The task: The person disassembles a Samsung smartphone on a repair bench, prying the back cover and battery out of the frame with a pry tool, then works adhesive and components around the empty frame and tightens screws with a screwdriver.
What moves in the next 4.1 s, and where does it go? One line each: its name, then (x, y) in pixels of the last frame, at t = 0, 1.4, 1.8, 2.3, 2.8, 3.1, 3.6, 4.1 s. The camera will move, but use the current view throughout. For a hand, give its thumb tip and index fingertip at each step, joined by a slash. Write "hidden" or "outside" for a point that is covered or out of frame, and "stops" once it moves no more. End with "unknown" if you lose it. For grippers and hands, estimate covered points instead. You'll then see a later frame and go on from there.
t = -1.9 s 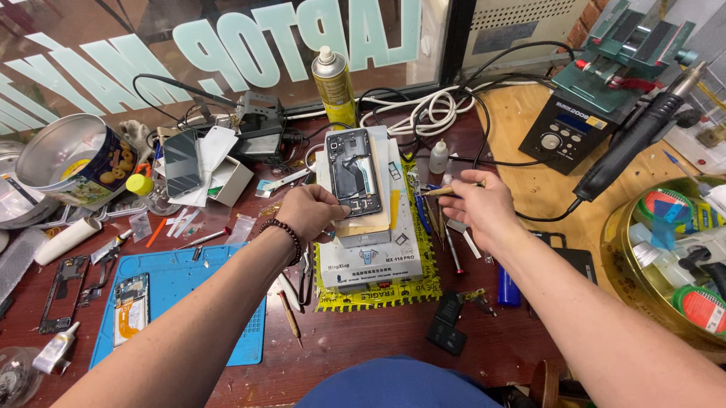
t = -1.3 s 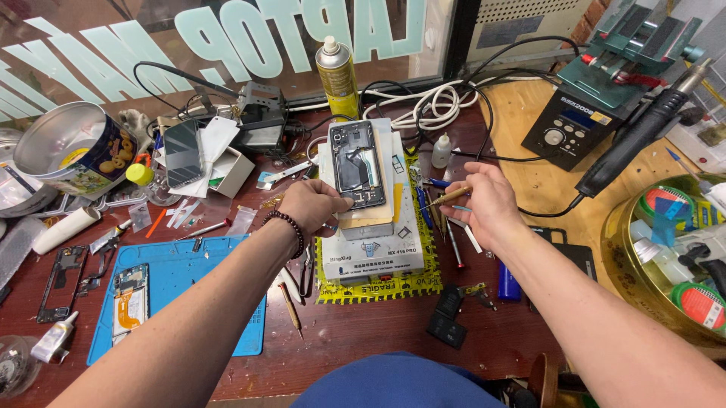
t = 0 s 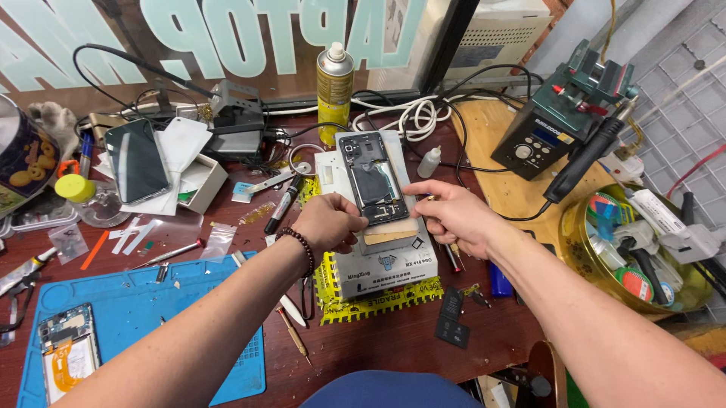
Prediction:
black smartphone with exposed internals: (372, 177) (355, 181) (352, 179) (360, 178) (368, 183) (365, 183) (361, 182) (351, 179)
thin light blue pry card: (417, 202) (438, 223) hidden hidden hidden hidden (451, 217) (451, 217)
left hand: (365, 221)/(354, 219) (344, 226)/(334, 228) (336, 218)/(325, 211) (350, 225)/(345, 197) (360, 231)/(349, 204) (363, 216)/(353, 217) (356, 204)/(349, 213) (345, 208)/(348, 207)
right hand: (417, 211)/(405, 193) (443, 243)/(447, 229) (424, 201)/(427, 191) (387, 200)/(388, 185) (394, 206)/(395, 189) (395, 210)/(403, 194) (384, 215)/(394, 212) (485, 245)/(507, 225)

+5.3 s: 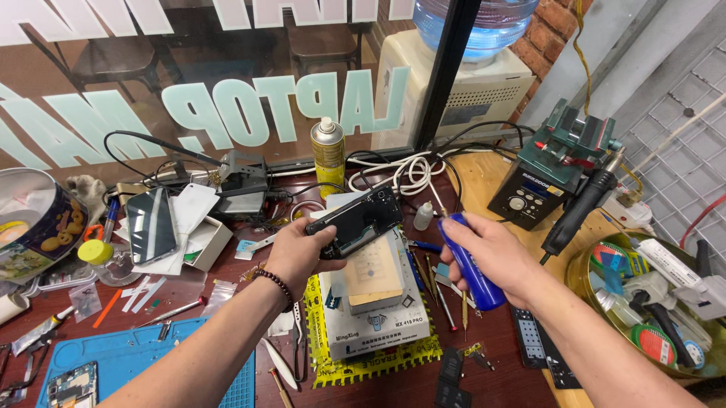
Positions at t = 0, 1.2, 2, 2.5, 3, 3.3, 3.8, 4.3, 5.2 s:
blue rotary glue remover tool: (472, 263) (400, 282) (392, 284) (381, 289) (408, 274) (410, 272) (409, 275) (409, 273) (397, 281)
left hand: (331, 229)/(334, 224) (339, 235)/(342, 228) (338, 235)/(341, 230) (339, 241)/(341, 231) (339, 231)/(339, 228) (339, 231)/(338, 227) (339, 231)/(337, 228) (337, 232)/(337, 228) (339, 241)/(340, 228)
right hand: (446, 223)/(442, 232) (376, 273)/(365, 242) (368, 276)/(356, 244) (359, 282)/(343, 253) (386, 265)/(378, 233) (386, 263)/(379, 235) (382, 261)/(375, 227) (385, 262)/(377, 229) (372, 273)/(360, 240)

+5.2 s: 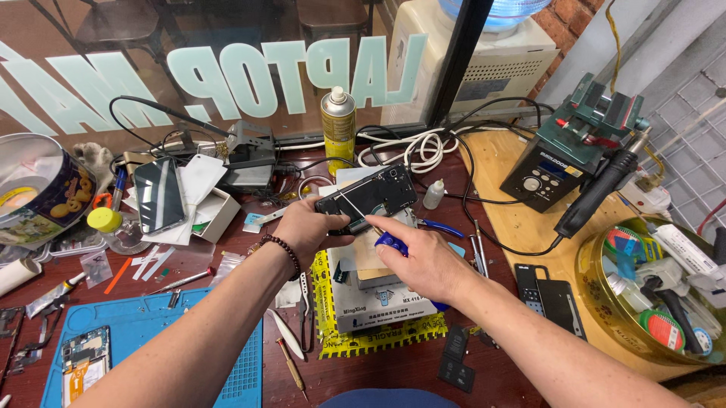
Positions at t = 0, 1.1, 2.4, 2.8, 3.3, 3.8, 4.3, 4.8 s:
black smartphone with exposed internals: (366, 199) (367, 200) (376, 212) (367, 204) (371, 203) stops
blue rotary glue remover tool: (406, 258) (450, 239) (459, 208) (436, 241) (430, 251) (434, 256) (433, 256) (421, 259)
left hand: (347, 218)/(348, 205) (346, 206)/(346, 204) (331, 183)/(346, 185) (337, 199)/(347, 190) (339, 199)/(349, 191) stops
right hand: (380, 250)/(369, 217) (426, 217)/(419, 190) (429, 203)/(433, 157) (407, 224)/(401, 192) (400, 237)/(395, 206) (406, 239)/(399, 209) (405, 242)/(396, 211) (393, 248)/(384, 215)

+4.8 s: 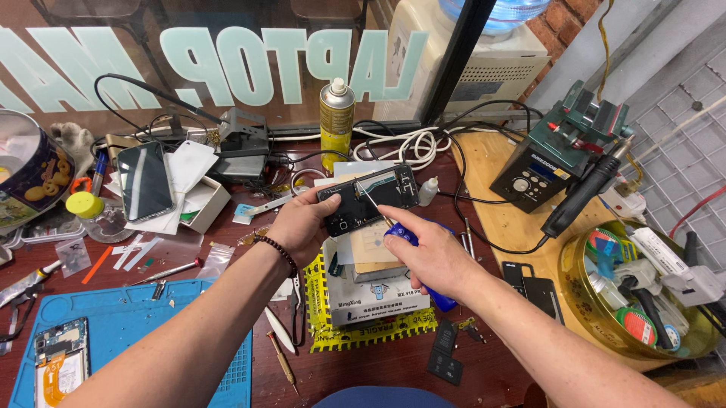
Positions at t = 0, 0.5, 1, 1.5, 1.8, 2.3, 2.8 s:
blue rotary glue remover tool: (414, 255) (411, 258) (405, 261) (395, 256) (388, 262) (420, 247) (445, 247)
right hand: (387, 243)/(378, 210) (384, 246)/(376, 213) (378, 251)/(369, 217) (366, 247)/(354, 215) (359, 255)/(343, 224) (395, 234)/(389, 204) (420, 225)/(419, 196)

